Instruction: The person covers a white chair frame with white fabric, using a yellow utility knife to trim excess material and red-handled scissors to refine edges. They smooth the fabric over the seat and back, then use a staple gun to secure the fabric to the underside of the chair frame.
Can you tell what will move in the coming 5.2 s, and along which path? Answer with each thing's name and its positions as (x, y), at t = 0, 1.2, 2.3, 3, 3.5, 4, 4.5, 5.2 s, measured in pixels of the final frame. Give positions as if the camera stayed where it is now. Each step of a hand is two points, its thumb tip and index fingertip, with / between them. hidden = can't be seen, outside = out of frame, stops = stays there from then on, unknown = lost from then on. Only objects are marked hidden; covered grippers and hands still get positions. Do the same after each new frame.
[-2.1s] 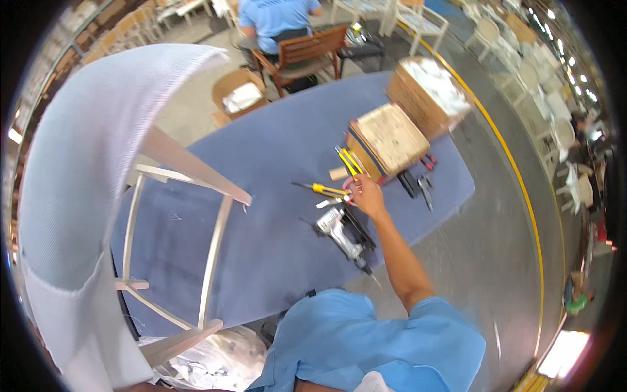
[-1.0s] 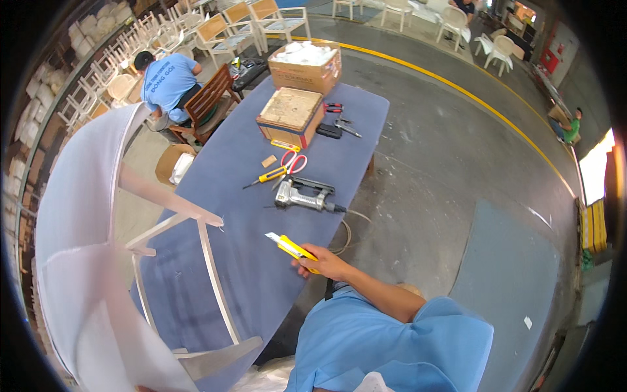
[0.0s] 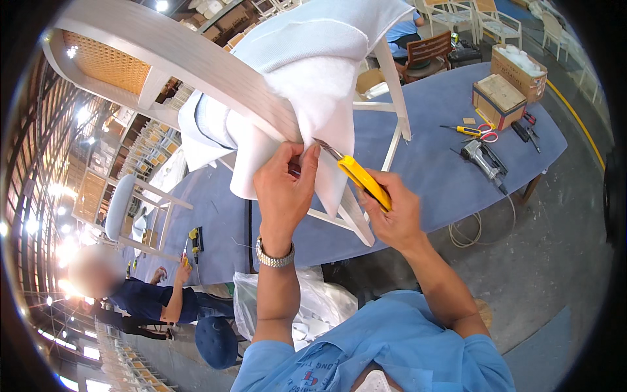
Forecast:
white wooden chair with cane back and fabric-covered seat: (274, 93) (277, 88) (283, 73) (279, 76) (288, 74) (268, 73) (268, 74) (263, 75)
yellow utility knife: (361, 179) (362, 158) (360, 190) (347, 158) (365, 202) (329, 164) (338, 151) (334, 141)
white fabric scrap: hidden hidden hidden (323, 175) (321, 186) (299, 196) (308, 193) (308, 193)
left hand: (317, 148)/(307, 156) (315, 146)/(308, 155) (310, 147)/(307, 157) (310, 150)/(308, 157) (304, 150)/(303, 159) (294, 150)/(298, 160) (298, 153)/(305, 158) (300, 156)/(307, 159)
right hand: (362, 193)/(366, 174) (364, 174)/(369, 160) (364, 205)/(366, 190) (353, 177)/(357, 160) (370, 214)/(371, 202) (331, 184)/(340, 158) (338, 171)/(343, 147) (336, 156)/(341, 134)

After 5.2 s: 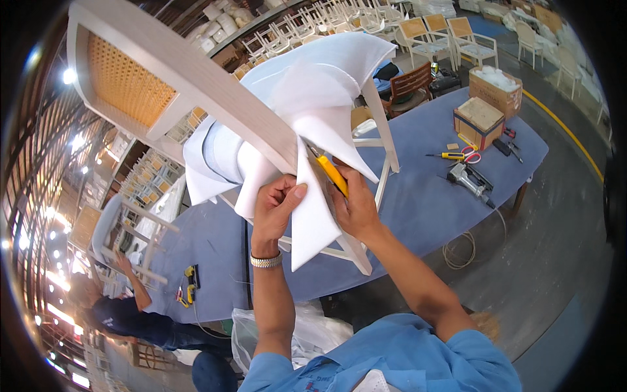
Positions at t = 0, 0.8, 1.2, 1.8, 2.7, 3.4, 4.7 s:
white wooden chair with cane back and fabric-covered seat: (266, 116) (229, 193) (229, 193) (238, 139) (273, 122) (290, 109) (302, 118)
yellow utility knife: (331, 173) (465, 257) (426, 216) (345, 223) (382, 146) (406, 117) (429, 189)
white fabric scrap: (311, 220) (366, 315) hidden hidden hidden hidden hidden
left hand: (303, 187)/(308, 191) (361, 315)/(364, 316) (324, 349)/(331, 359) (280, 275)/(288, 277) (226, 205)/(231, 201) (238, 256)/(205, 254) (437, 187)/(435, 190)
right hand: (333, 187)/(336, 167) (457, 255)/(461, 254) (416, 216)/(421, 208) (333, 227)/(328, 204) (371, 152)/(367, 139) (399, 125)/(398, 116) (468, 169)/(464, 165)

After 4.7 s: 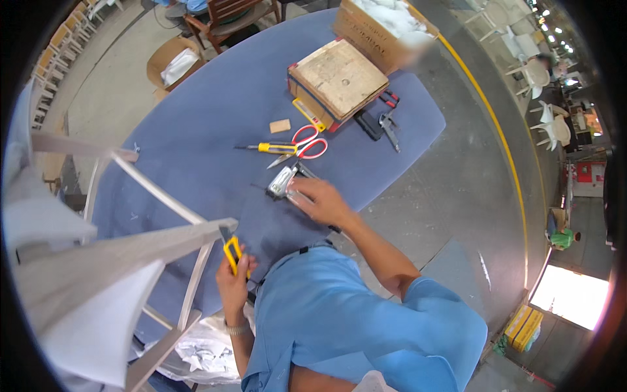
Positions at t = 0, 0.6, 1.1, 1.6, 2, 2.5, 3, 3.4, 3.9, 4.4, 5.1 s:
yellow utility knife: (233, 254) (264, 189) (290, 205) (246, 285) (208, 367) outside outside outside (232, 389) (264, 351) (265, 333)
red-handled pliers: (389, 99) (392, 123) (393, 138) (262, 273) (216, 361) outside outside outside outside (280, 304) (299, 299)
left hand: (244, 253)/(244, 245) (272, 201)/(263, 180) (294, 220)/(288, 200) (256, 294)/(240, 273) (216, 371)/(202, 361) outside outside outside (234, 391)/(226, 383) (266, 351)/(265, 347) (267, 333)/(266, 331)
right hand: (298, 198)/(294, 185) (388, 101)/(391, 94) (368, 129)/(366, 127) (266, 257)/(257, 246) (221, 342)/(212, 333) (219, 390)/(205, 387) outside/(205, 390) outside/(209, 391) (230, 383)/(221, 374) (289, 299)/(288, 292) (304, 296)/(304, 288)

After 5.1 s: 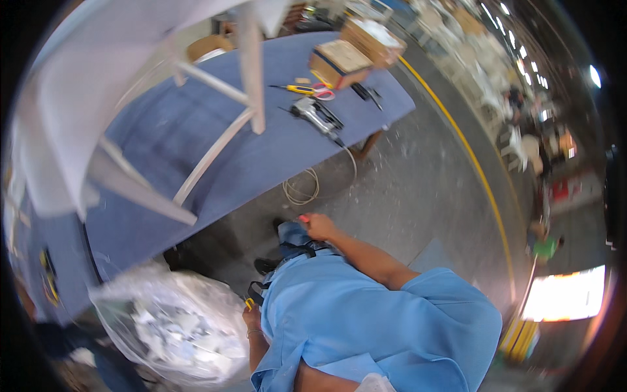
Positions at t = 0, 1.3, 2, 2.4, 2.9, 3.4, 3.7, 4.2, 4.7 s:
yellow utility knife: (250, 305) (295, 227) (316, 124) (343, 52) (273, 49) (312, 37) outside outside outside
red-handled pliers: (305, 220) (384, 158) (336, 103) stops
left hand: (253, 303)/(252, 303) (306, 222)/(300, 224) (312, 126)/(286, 117) (309, 24)/(322, 0) outside outside outside stops
right hand: (307, 226)/(306, 221) (382, 159)/(380, 159) (336, 111)/(320, 106) (339, 48)/(323, 40) (259, 41)/(257, 47) (313, 44)/(313, 33) (294, 8)/outside (278, 7)/outside (278, 6)/outside

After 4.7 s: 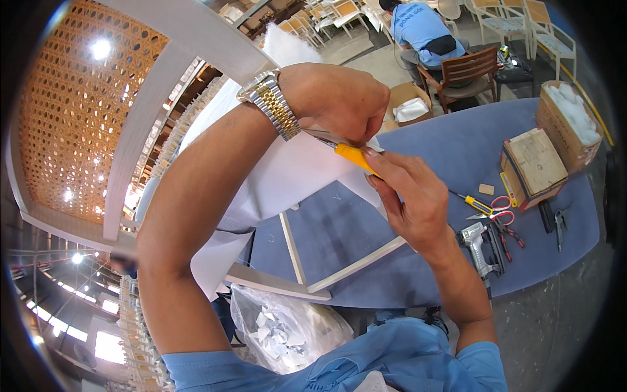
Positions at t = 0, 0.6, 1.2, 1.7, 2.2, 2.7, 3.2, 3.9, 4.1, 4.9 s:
yellow utility knife: (356, 158) (374, 173) (398, 199) (356, 182) (347, 174) (342, 179) (398, 222) (452, 287) (435, 290) (379, 302)
white fabric scrap: hidden hidden (364, 166) (361, 154) (361, 151) (361, 155) (357, 177) (416, 302) (408, 308) (309, 331)
left hand: (354, 140)/(356, 138) (359, 145)/(355, 135) (362, 143)/(355, 133) (365, 140)/(358, 130) (366, 136)/(360, 128) (365, 139)/(361, 129) (366, 149)/(362, 139) (415, 293)/(416, 296) (405, 293)/(409, 296) (302, 340)/(301, 338)
right hand: (376, 179)/(370, 151) (390, 190)/(387, 172) (399, 209)/(406, 190) (353, 192)/(363, 168) (345, 189)/(352, 162) (336, 194)/(344, 164) (395, 230)/(402, 213) (442, 296)/(448, 288) (429, 302)/(436, 296) (376, 311)/(381, 304)

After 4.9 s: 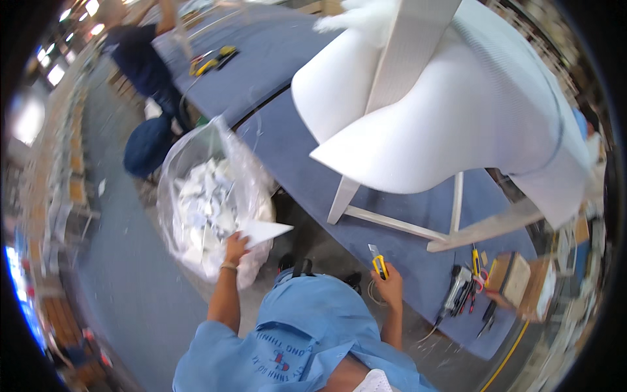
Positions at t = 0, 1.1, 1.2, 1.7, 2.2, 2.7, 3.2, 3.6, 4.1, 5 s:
yellow utility knife: (380, 266) (407, 220) (411, 227) (391, 161) (380, 164) (350, 183) (391, 147) (397, 139) (398, 147) (374, 303)
white fabric scrap: hidden hidden hidden hidden hidden (371, 121) (371, 121) (371, 118) (369, 120) (226, 196)
left hand: (249, 237)/(245, 231) (430, 143)/(436, 127) (422, 146)/(422, 128) (387, 125)/(377, 118) (388, 122)/(368, 119) (380, 95)/(366, 109) (380, 98)/(374, 112) (379, 97)/(375, 111) (378, 98)/(374, 113) (232, 215)/(224, 221)
right hand: (373, 272)/(379, 267) (400, 222)/(416, 187) (398, 221)/(414, 196) (378, 156)/(409, 155) (368, 168)/(389, 166) (342, 178)/(367, 178) (384, 144)/(408, 144) (389, 137)/(414, 135) (388, 147)/(416, 143) (396, 288)/(394, 287)

